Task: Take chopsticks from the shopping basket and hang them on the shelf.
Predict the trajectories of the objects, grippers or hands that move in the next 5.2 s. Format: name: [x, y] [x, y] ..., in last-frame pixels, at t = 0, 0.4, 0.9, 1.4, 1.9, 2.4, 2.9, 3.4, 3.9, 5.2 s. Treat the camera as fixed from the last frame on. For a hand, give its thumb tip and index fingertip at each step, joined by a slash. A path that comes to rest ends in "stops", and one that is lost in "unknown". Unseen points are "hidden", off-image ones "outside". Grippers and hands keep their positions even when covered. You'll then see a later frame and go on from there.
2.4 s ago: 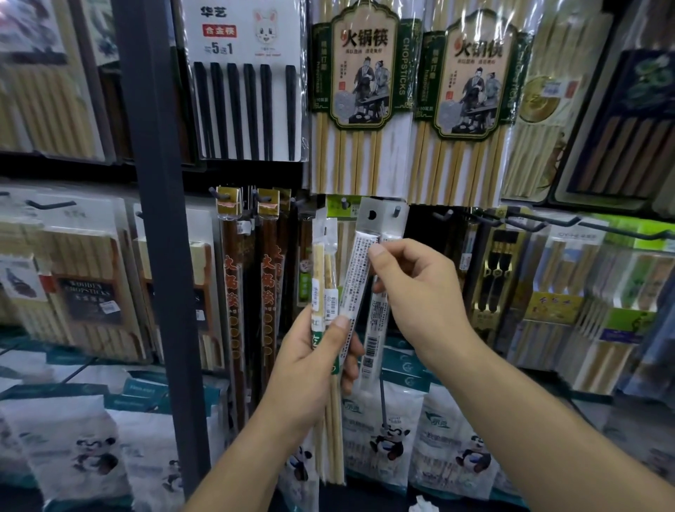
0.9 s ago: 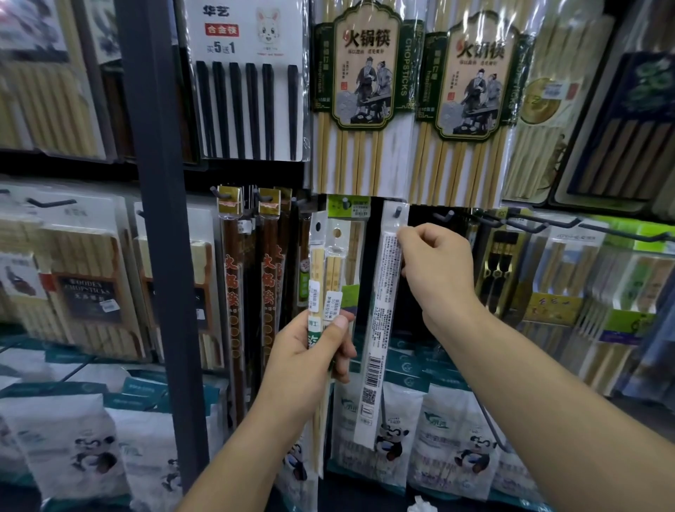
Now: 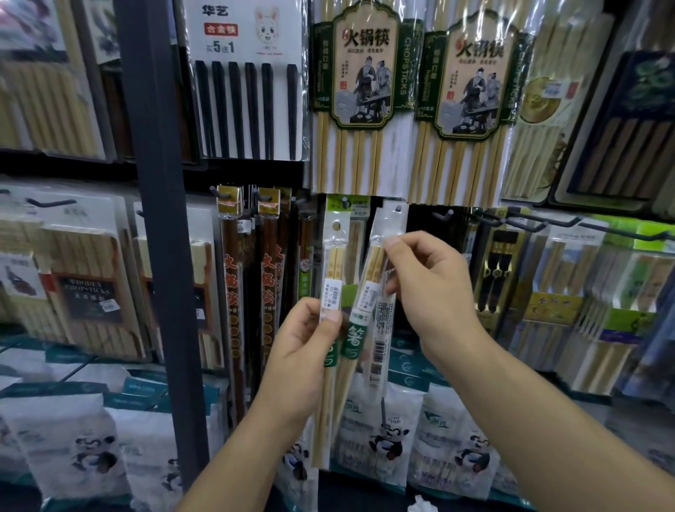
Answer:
clear-wrapped bamboo chopstick pack: [358, 327] [381, 318] [390, 304] hidden hidden hidden hidden hidden hidden hidden
clear-wrapped bamboo chopstick pack: [329, 338] [333, 337] [347, 334] [377, 326] [390, 325] [389, 314] [381, 301] [384, 289] [374, 281] hidden
left hand: [337, 311]/[350, 320] [339, 313]/[345, 327] [361, 312]/[367, 319] [387, 296]/[394, 300] [391, 296]/[393, 301] [380, 268]/[364, 266] [395, 246]/[387, 232] [397, 251]/[394, 239] [309, 477]/[313, 474] outside
right hand: [390, 238]/[381, 259] [407, 215]/[395, 241] [406, 236]/[405, 258] [405, 222]/[394, 247] [407, 216]/[402, 245] [402, 235]/[404, 254] [373, 281]/[393, 243] [387, 280]/[403, 247] [381, 507]/[378, 510] outside

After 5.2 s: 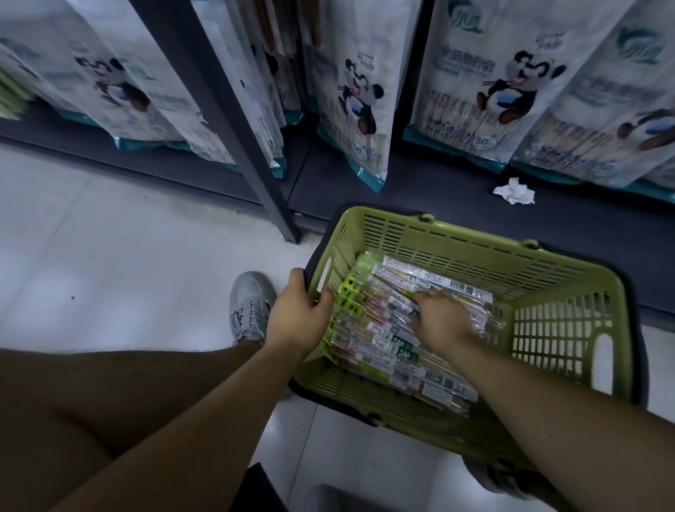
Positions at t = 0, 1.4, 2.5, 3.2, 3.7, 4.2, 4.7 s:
left hand: [329, 282]/[312, 291] [324, 251]/[329, 259] [353, 262]/[360, 259] [336, 256]/[330, 254] [336, 257]/[329, 251] [336, 258]/[329, 254] [342, 259]/[344, 260]
right hand: [415, 314]/[416, 300] [426, 295]/[430, 278] [372, 281]/[382, 271] [403, 352]/[404, 331] [387, 364]/[395, 333] [395, 358]/[402, 347] [395, 297]/[396, 291]

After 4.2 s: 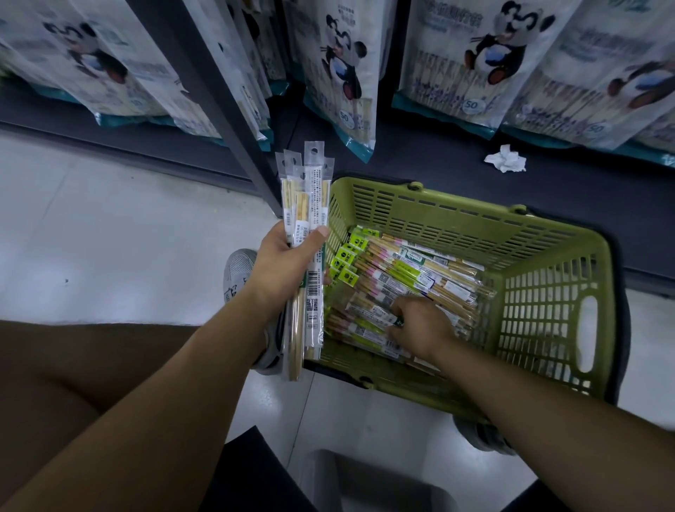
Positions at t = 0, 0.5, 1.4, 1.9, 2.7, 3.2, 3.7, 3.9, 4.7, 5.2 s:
clear-wrapped bamboo chopstick pack: hidden hidden [387, 220] outside hidden hidden hidden hidden hidden hidden
left hand: [324, 227]/[317, 224] [330, 228]/[333, 230] [454, 117]/[452, 81] unknown
right hand: [388, 328]/[394, 317] [385, 265]/[386, 259] [456, 54]/[465, 55] unknown

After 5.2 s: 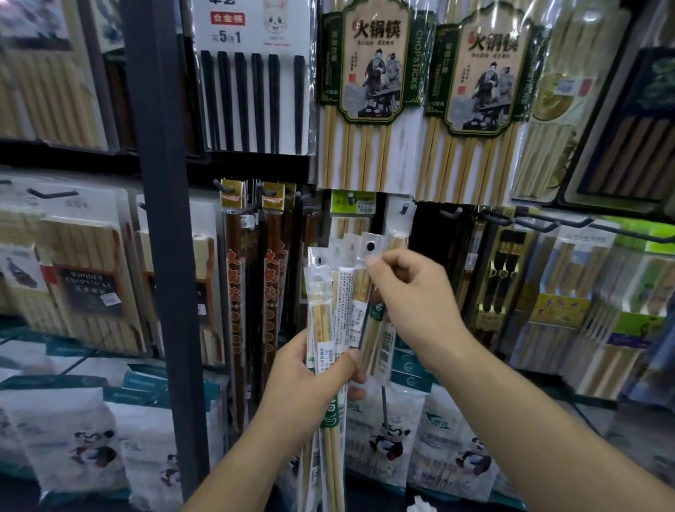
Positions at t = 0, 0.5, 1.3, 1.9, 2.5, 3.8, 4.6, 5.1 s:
clear-wrapped bamboo chopstick pack: [355, 343] [384, 319] [389, 302] [389, 302] [389, 302] hidden hidden hidden
clear-wrapped bamboo chopstick pack: [341, 354] [332, 356] [337, 357] [360, 364] [410, 326] [388, 303] [388, 303] hidden
clear-wrapped bamboo chopstick pack: hidden hidden hidden hidden [340, 374] [353, 372] [400, 319] [399, 308]
left hand: [354, 351]/[356, 334] [351, 340]/[343, 322] [358, 342]/[342, 312] [377, 357]/[366, 333] [348, 339]/[351, 333] [361, 344]/[365, 335] [333, 320]/[345, 335] [340, 324]/[347, 333]
right hand: [370, 254]/[363, 270] [414, 219]/[396, 243] [405, 235]/[409, 256] [353, 279]/[362, 295] [417, 214]/[406, 249] [362, 271]/[354, 283] [414, 210]/[406, 243] [412, 232]/[410, 253]

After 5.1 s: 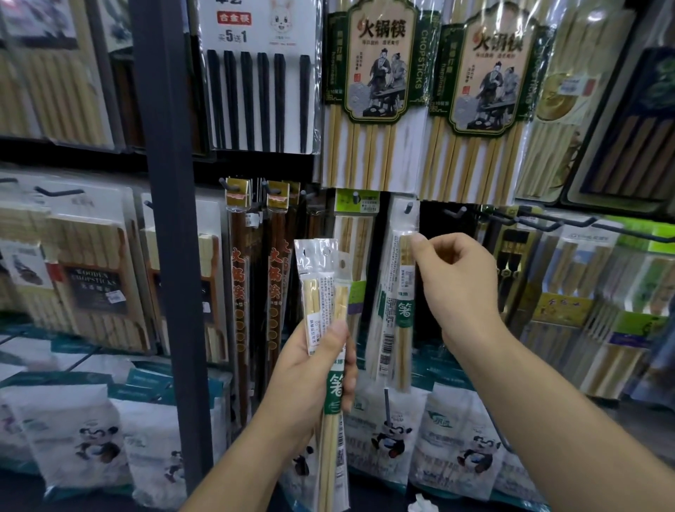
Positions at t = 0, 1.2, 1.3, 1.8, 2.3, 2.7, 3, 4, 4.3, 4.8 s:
clear-wrapped bamboo chopstick pack: [334, 385] [397, 318] [395, 312] [391, 303] hidden hidden hidden hidden hidden hidden
clear-wrapped bamboo chopstick pack: [326, 364] [321, 375] [321, 376] [342, 373] [387, 319] [395, 313] [392, 303] hidden hidden hidden
clear-wrapped bamboo chopstick pack: hidden hidden hidden [332, 361] [329, 367] [333, 368] [335, 370] [391, 316] [397, 322] [389, 311]
clear-wrapped bamboo chopstick pack: hidden hidden hidden hidden [319, 367] [322, 367] [322, 370] [338, 374] [342, 370] [355, 367]
left hand: [345, 322]/[352, 330] [337, 319]/[336, 344] [336, 319]/[341, 336] [352, 326]/[364, 305] [330, 321]/[352, 331] [335, 324]/[355, 332] [340, 323]/[356, 326] [357, 335]/[360, 330] [358, 338]/[349, 324] [367, 326]/[384, 327]
right hand: [416, 231]/[414, 252] [414, 217]/[410, 244] [414, 219]/[410, 245] [371, 267]/[361, 280] [411, 230]/[405, 249] [421, 211]/[412, 235] [419, 223]/[415, 245] [418, 210]/[407, 235] [416, 217]/[413, 248] [393, 252]/[385, 265]

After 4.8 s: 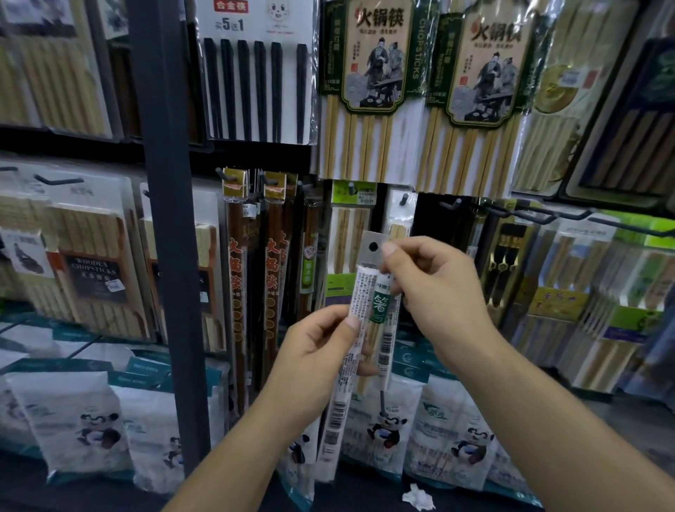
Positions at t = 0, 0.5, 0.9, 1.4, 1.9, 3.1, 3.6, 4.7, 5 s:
clear-wrapped bamboo chopstick pack: [350, 357] [383, 312] [381, 311] [382, 297] [384, 284] [379, 286] hidden hidden hidden
left hand: [360, 316]/[377, 317] [392, 283]/[392, 267] [392, 287]/[389, 280] [392, 241]/[390, 228] [386, 234]/[384, 227] outside outside outside outside
right hand: [387, 243]/[379, 256] [414, 199]/[402, 218] [415, 201]/[404, 222] [404, 245]/[409, 220] [401, 236]/[393, 225] outside outside outside outside

